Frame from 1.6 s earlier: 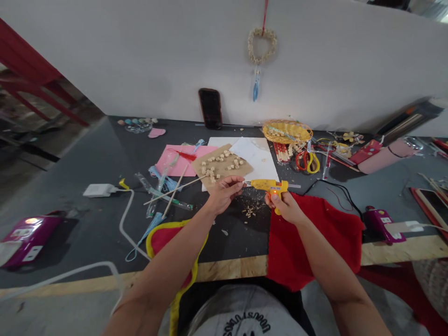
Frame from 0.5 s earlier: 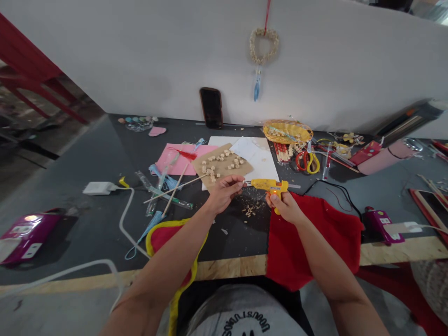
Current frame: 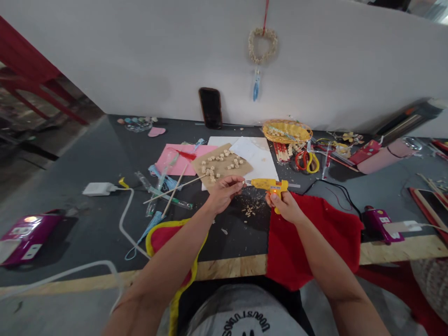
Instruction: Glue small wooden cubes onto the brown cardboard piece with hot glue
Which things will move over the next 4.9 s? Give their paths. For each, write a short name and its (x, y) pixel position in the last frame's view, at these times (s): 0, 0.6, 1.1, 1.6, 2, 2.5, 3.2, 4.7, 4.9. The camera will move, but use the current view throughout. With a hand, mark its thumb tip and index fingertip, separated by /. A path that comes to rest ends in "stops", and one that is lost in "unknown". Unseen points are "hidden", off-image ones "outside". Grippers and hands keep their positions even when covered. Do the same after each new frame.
yellow hot glue gun: (270, 187) (270, 186) (285, 179) stops
small wooden cube piece: (244, 183) (243, 183) (241, 181) (242, 180) (242, 182) (243, 181) (244, 182) (253, 191) (254, 192)
left hand: (244, 184)/(243, 181) (243, 184)/(242, 180) (241, 182)/(240, 179) (242, 182)/(240, 178) (242, 184)/(240, 179) (243, 183)/(242, 180) (243, 183)/(242, 180) (253, 194)/(252, 190) (253, 194)/(253, 191)
right hand: (271, 193)/(270, 205) (274, 193)/(271, 204) (283, 179)/(282, 182) (292, 186)/(292, 184) (250, 209)/(245, 211) (253, 211)/(250, 211) (248, 215)/(250, 214) (257, 193)/(256, 195) (256, 194)/(256, 196)

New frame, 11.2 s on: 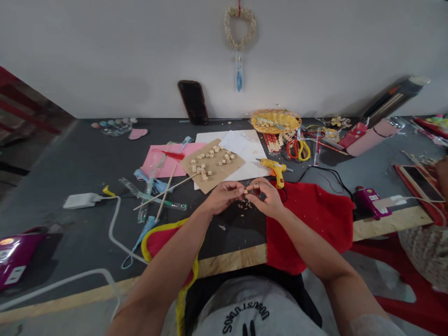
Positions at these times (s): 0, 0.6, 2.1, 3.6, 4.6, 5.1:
yellow hot glue gun: (275, 167) (275, 167) (275, 167) (275, 167) (280, 164) (263, 177)
small wooden cube piece: (245, 191) (245, 192) (245, 188) (223, 175) (232, 177) (233, 176)
left hand: (245, 191)/(244, 193) (246, 193)/(245, 194) (244, 189)/(245, 189) (220, 171)/(221, 173) (231, 178)/(232, 179) (231, 176)/(230, 178)
right hand: (247, 195)/(246, 191) (248, 194)/(247, 194) (255, 186)/(254, 188) (259, 189)/(259, 190) (275, 176)/(271, 172) (263, 186)/(260, 190)

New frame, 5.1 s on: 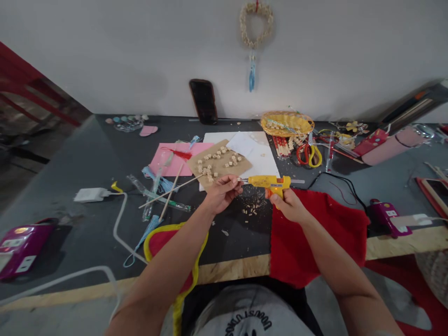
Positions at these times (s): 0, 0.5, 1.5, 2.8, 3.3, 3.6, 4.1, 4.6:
yellow hot glue gun: (271, 184) (270, 184) (270, 185) (280, 170) stops
left hand: (238, 181)/(237, 182) (240, 182)/(237, 184) (239, 181)/(237, 183) (237, 181)/(234, 183) (234, 181)/(232, 183) (233, 180)/(228, 183) (231, 179)/(227, 182) (235, 180)/(231, 184)
right hand: (271, 194)/(267, 197) (270, 195)/(267, 198) (269, 195)/(268, 199) (284, 173)/(280, 174) (284, 173)/(286, 180) (287, 179)/(288, 182) (255, 205)/(250, 205) (245, 211)/(244, 212)

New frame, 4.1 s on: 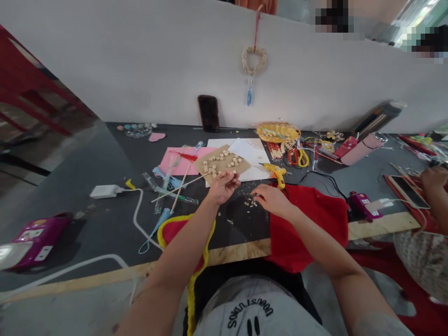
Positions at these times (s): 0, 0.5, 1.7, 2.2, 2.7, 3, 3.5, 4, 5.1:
small wooden cube piece: (237, 175) (239, 175) (251, 185) stops
left hand: (235, 173)/(231, 177) (239, 174)/(236, 178) (250, 184)/(250, 186) (251, 185)/(250, 188) (251, 186)/(249, 191) (252, 186)/(250, 190) stops
right hand: (255, 197)/(251, 197) (246, 204)/(245, 205) (255, 187)/(253, 187) (255, 188)/(253, 188) (252, 191)/(251, 183) (253, 190)/(251, 187) stops

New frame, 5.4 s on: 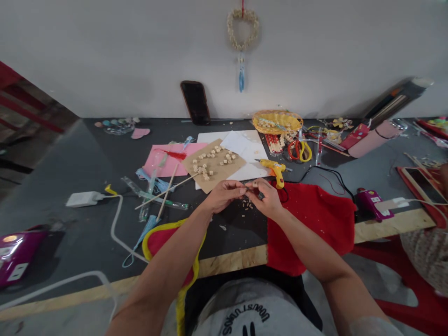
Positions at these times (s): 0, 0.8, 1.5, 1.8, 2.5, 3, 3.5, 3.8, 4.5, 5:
yellow hot glue gun: (274, 167) (274, 167) (274, 167) (275, 168) (275, 165) (265, 178) stops
small wooden cube piece: (246, 189) (245, 189) (238, 181) (237, 181) (235, 179) stops
left hand: (246, 191)/(246, 190) (245, 189)/(245, 191) (236, 181)/(237, 182) (233, 181)/(235, 182) (233, 179)/(234, 181) stops
right hand: (246, 192)/(245, 187) (247, 192)/(245, 192) (281, 169)/(284, 164) (275, 179)/(281, 173) (272, 183)/(269, 174) (270, 186)/(261, 193) (269, 185)/(261, 192) (270, 186)/(263, 194) stops

